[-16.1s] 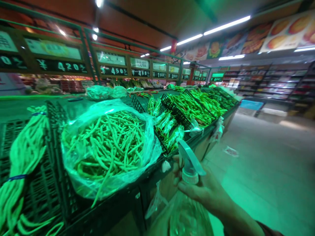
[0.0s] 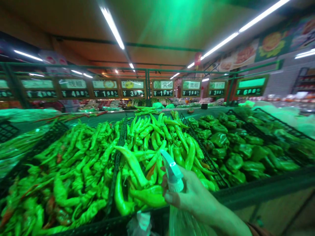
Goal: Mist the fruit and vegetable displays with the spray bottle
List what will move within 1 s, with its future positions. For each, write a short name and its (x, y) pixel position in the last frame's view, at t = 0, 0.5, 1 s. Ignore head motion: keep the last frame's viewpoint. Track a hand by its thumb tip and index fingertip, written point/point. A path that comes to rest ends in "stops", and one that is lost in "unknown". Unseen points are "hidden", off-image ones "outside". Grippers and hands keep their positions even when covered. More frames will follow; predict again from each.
clear plastic spray bottle: (181, 208) (178, 205) (205, 220)
right hand: (161, 198)/(165, 186) (161, 190)/(165, 175) (188, 193)/(192, 179)

